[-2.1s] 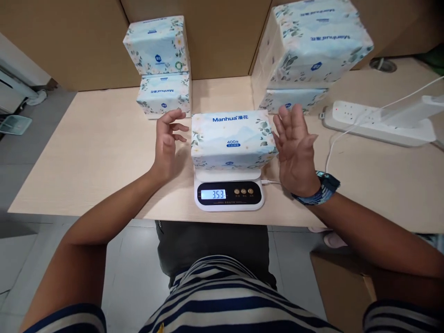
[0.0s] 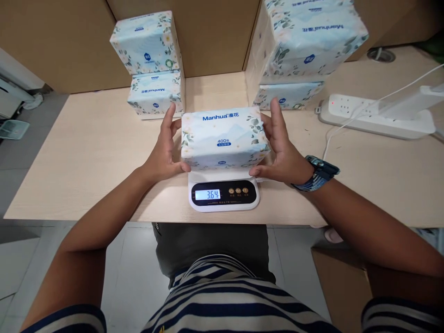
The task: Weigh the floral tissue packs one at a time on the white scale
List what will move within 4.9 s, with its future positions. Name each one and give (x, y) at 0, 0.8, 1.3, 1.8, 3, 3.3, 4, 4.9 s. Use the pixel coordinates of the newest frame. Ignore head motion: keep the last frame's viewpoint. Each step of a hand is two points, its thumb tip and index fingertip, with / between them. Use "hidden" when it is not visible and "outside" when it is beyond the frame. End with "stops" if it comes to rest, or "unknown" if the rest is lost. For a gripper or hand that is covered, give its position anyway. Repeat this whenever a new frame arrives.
floral tissue pack: (224, 140) (224, 140) (224, 140) (226, 143) (304, 96) (293, 107) (285, 112) (281, 113)
left hand: (186, 179)/(179, 102) (194, 183)/(168, 102) (200, 182)/(174, 100) (201, 180)/(174, 100) (163, 123)/(133, 93) (162, 127)/(140, 94) (166, 129)/(150, 102) (163, 125)/(146, 101)
right hand: (246, 182)/(266, 96) (248, 180)/(274, 94) (246, 181)/(269, 92) (242, 176)/(267, 92) (312, 112)/(344, 57) (307, 115)/(316, 82) (284, 124)/(285, 106) (278, 124)/(284, 101)

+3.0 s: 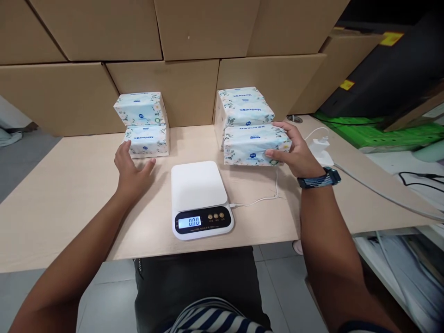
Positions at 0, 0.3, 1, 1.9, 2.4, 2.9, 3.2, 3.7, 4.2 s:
floral tissue pack: (255, 145) (252, 151) (247, 154) (244, 155) stops
floral tissue pack: (147, 141) (147, 141) (147, 141) (147, 141) (147, 141) (146, 149) (147, 133) (205, 172) (204, 171)
left hand: (156, 162)/(133, 140) (154, 165)/(138, 140) (157, 167)/(145, 146) (155, 163)/(142, 145) (110, 144)/(109, 145) (118, 141)/(133, 135) (103, 157)/(118, 122) (165, 161)/(169, 164) (163, 160)/(172, 165)
right hand: (262, 156)/(271, 125) (260, 157)/(262, 136) (248, 163)/(247, 150) (243, 162)/(244, 147) (204, 121)/(213, 111) (154, 122)/(155, 128) (187, 116)/(170, 130) (231, 157)/(219, 164) (240, 155)/(226, 156)

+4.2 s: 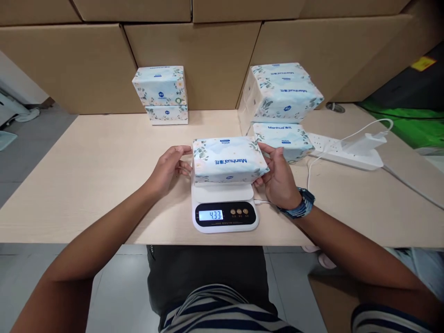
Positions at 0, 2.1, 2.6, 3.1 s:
floral tissue pack: (229, 160) hidden outside (299, 118)

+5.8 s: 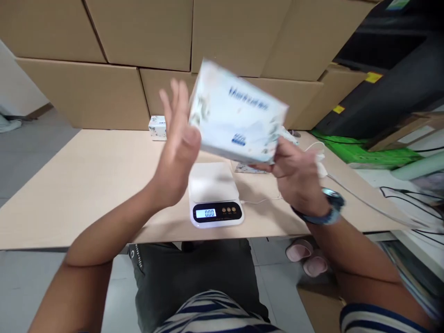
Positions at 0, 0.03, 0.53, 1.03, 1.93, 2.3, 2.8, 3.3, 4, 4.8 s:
floral tissue pack: (237, 113) (232, 128) (214, 167) (218, 168) (218, 165) (219, 166) (219, 166) (219, 166) (219, 166) (249, 172)
right hand: (304, 152)/(248, 130) (290, 152)/(244, 137) (255, 164)/(233, 163) (254, 164)/(237, 166) (252, 175)/(247, 160) (276, 169)/(277, 153) (287, 175)/(285, 154) (278, 177)/(275, 157) (278, 181)/(263, 159) unknown

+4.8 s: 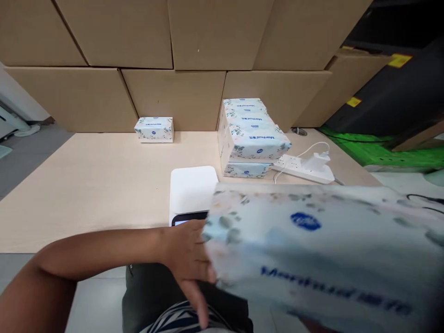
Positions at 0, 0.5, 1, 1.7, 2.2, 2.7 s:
floral tissue pack: (231, 183) (252, 187) (251, 183) (258, 186) stops

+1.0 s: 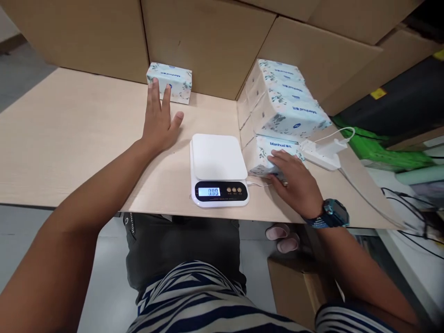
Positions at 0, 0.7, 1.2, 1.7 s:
right hand: (269, 173)/(265, 158) (190, 70)/(208, 68) (214, 81)/(196, 83) unknown

